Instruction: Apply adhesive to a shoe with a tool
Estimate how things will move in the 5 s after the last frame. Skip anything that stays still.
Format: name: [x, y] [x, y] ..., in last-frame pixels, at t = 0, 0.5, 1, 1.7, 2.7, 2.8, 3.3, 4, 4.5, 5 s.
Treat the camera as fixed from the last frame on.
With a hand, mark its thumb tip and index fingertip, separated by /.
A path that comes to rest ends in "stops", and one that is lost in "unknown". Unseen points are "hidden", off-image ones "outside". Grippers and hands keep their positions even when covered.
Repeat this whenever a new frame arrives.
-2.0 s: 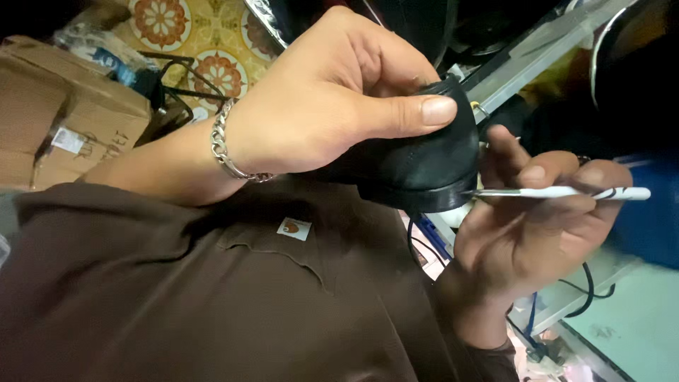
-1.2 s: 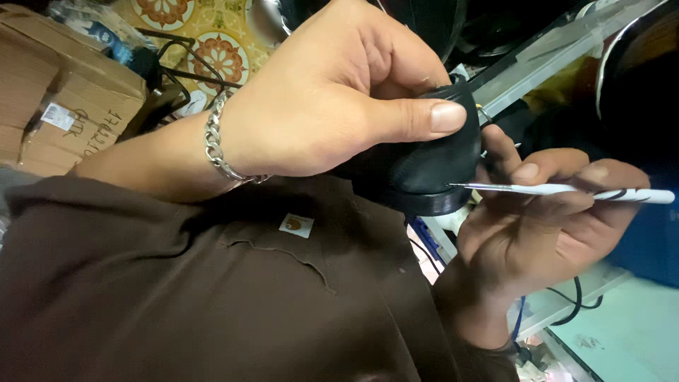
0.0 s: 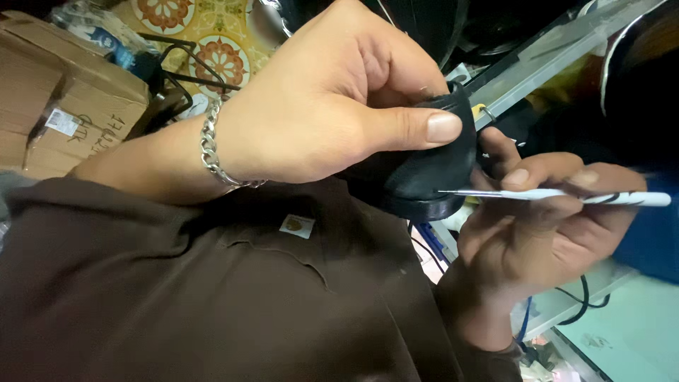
black leather shoe: [417, 170] [411, 174] [405, 177] [398, 179] [391, 180] [389, 179] [384, 180] [384, 151] [362, 158] [349, 160]
thin white brush: [555, 195] [549, 199] [551, 195] [543, 196] [533, 195] [532, 198] [530, 199] [544, 182] [503, 180] [483, 168]
left hand: [464, 127]/[373, 137] [458, 137]/[434, 160] [452, 141]/[430, 163] [441, 145]/[429, 163] [434, 144]/[420, 162] [431, 144]/[406, 166] [422, 147]/[399, 168] [388, 114]/[346, 123] [388, 111]/[344, 122] [374, 111]/[329, 119]
right hand: [565, 202]/[581, 179] [556, 202]/[575, 185] [571, 201]/[580, 182] [551, 201]/[570, 177] [541, 197]/[562, 183] [539, 202]/[556, 185] [538, 201]/[553, 183] [563, 189]/[565, 181] [495, 182]/[535, 160] [473, 171]/[506, 157]

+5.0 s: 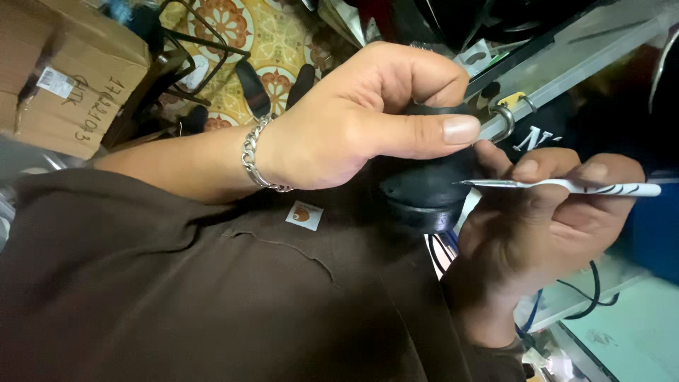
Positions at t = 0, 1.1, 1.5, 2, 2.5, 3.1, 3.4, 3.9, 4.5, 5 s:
black leather shoe: [426, 178] [425, 181] [424, 182] [428, 166] [435, 133] [471, 136] [489, 166] [502, 182] [543, 188] [546, 201]
thin white brush: [558, 186] [552, 188] [548, 186] [575, 192] [613, 197] [558, 278] [535, 268] [501, 239] [494, 232] [512, 252]
left hand: [472, 127]/[400, 125] [472, 130]/[402, 134] [473, 133]/[400, 133] [459, 123]/[390, 120] [427, 95]/[374, 97] [469, 126]/[429, 124] [485, 156]/[462, 157] [490, 181]/[470, 186] [524, 201]/[479, 202] [526, 221]/[486, 218]
right hand: [551, 190]/[584, 174] [541, 192]/[577, 177] [539, 190]/[572, 174] [591, 176]/[605, 172] [613, 195]/[634, 192] [582, 295]/[603, 300] [542, 271]/[544, 269] [495, 234]/[501, 231] [489, 226]/[495, 228] [511, 253]/[526, 254]

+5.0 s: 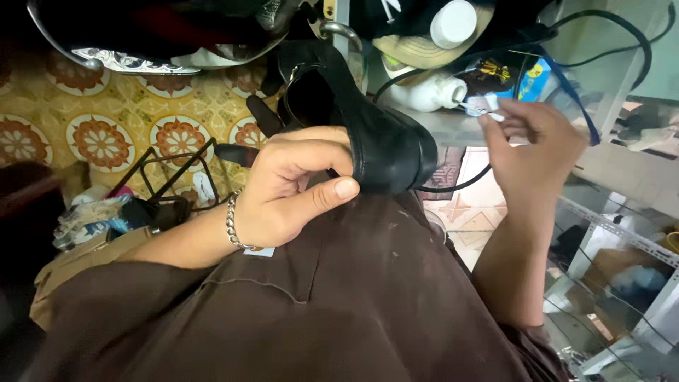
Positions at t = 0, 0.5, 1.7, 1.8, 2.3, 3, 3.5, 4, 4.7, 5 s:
black leather shoe: [371, 129] [390, 131] [350, 193] [333, 198] [288, 212] [279, 219] [282, 221] [282, 222] [285, 137] [314, 131]
thin white brush: [484, 111] [508, 110] [553, 155] [543, 148] [487, 160] [447, 182] [442, 182] [447, 180] [517, 117] [480, 103]
left hand: [358, 182]/[346, 195] [377, 176]/[356, 190] [344, 165]/[309, 188] [322, 172]/[284, 189] [259, 203]/[244, 208] [250, 206]/[243, 206] [255, 206]/[243, 208] [256, 209]/[240, 210] [233, 155]/[224, 171] [268, 138]/[252, 160]
right hand: [484, 113]/[497, 99] [527, 110]/[531, 112] [576, 157]/[633, 105] [561, 174]/[627, 99] [558, 154]/[517, 159] [459, 182]/[458, 161] [464, 176]/[454, 160] [470, 172]/[459, 156] [541, 113]/[538, 108] [474, 101]/[473, 94]

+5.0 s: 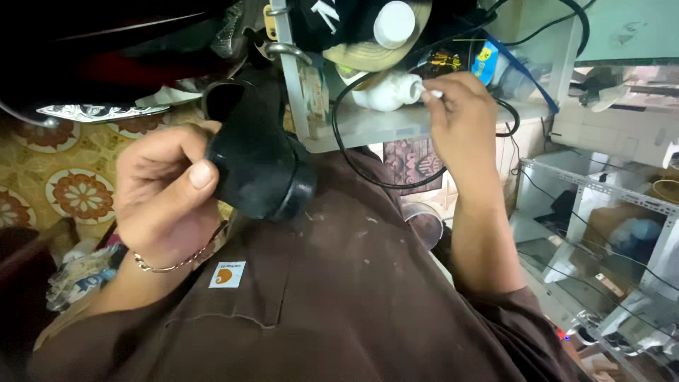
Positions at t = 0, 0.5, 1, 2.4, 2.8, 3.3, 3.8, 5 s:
black leather shoe: [258, 154] [238, 144] [244, 144] [289, 127] [279, 142] [270, 138] [271, 134] [296, 133]
thin white brush: [433, 93] [417, 87] [418, 90] [455, 98] [411, 91] [414, 89] [418, 87] [458, 102]
left hand: [208, 170]/[202, 193] [195, 164]/[189, 184] [199, 165]/[200, 182] [255, 145]/[242, 158] [241, 159]/[233, 175] [232, 151]/[226, 172] [235, 147]/[226, 170] [266, 138]/[256, 161]
right hand: [427, 93]/[424, 86] [421, 90]/[416, 84] [422, 95]/[419, 95] [469, 105]/[471, 100] [414, 93]/[410, 91] [416, 87]/[412, 96] [422, 78]/[417, 90] [484, 106]/[489, 100]

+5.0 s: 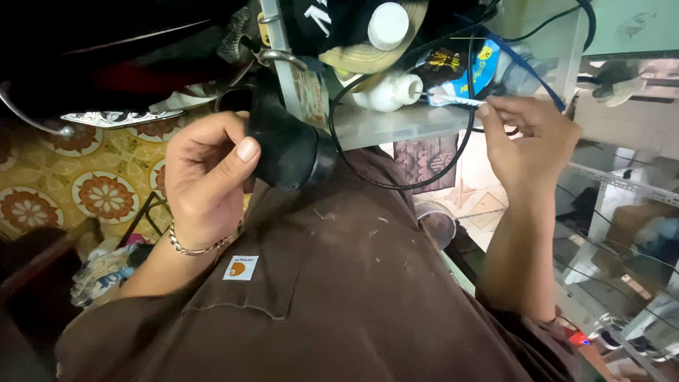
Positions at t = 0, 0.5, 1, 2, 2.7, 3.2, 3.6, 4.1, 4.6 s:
black leather shoe: [284, 138] [289, 140] [320, 146] [354, 174] [369, 190] [369, 194] [363, 196] [366, 199] [364, 169]
thin white brush: [458, 101] [501, 101] [551, 113] [534, 124] [507, 170] [491, 181] [497, 176] [500, 180] [528, 153]
left hand: [254, 144]/[247, 166] [273, 141]/[254, 152] [310, 97]/[259, 138] [373, 124]/[287, 145] [399, 143]/[316, 160] [399, 144]/[322, 169] [395, 148]/[310, 168] [397, 151]/[315, 172] [381, 185]/[365, 166]
right hand: [485, 104]/[491, 98] [557, 108]/[561, 90] [596, 101]/[603, 43] [579, 129]/[569, 101] [531, 168]/[540, 146] [507, 178]/[516, 164] [517, 171]/[532, 148] [515, 172]/[531, 155] [561, 155]/[555, 128]

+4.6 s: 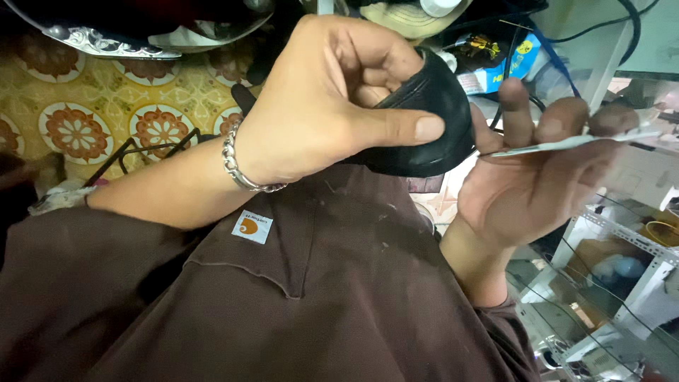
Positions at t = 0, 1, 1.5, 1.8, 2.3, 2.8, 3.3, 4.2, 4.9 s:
black leather shoe: [426, 111] [414, 113] [384, 108] [363, 96] [355, 94] [357, 100] [347, 98] [351, 116] [342, 114]
thin white brush: [568, 143] [556, 138] [529, 129] [529, 125] [512, 122] [511, 116] [516, 112] [522, 117] [489, 116]
left hand: [443, 131]/[426, 109] [398, 128]/[408, 107] [370, 122]/[375, 96] [386, 125]/[336, 93] [372, 120]/[324, 93] [358, 109]/[337, 89] [372, 128]/[332, 89] [341, 87]/[341, 91] [339, 82]/[335, 92]
right hand: [600, 151]/[606, 120] [585, 146]/[615, 102] [549, 125]/[553, 103] [556, 127]/[564, 92] [535, 123]/[547, 92] [540, 112]/[545, 82] [545, 112]/[552, 74] [552, 112]/[567, 69] [508, 109]/[512, 86]

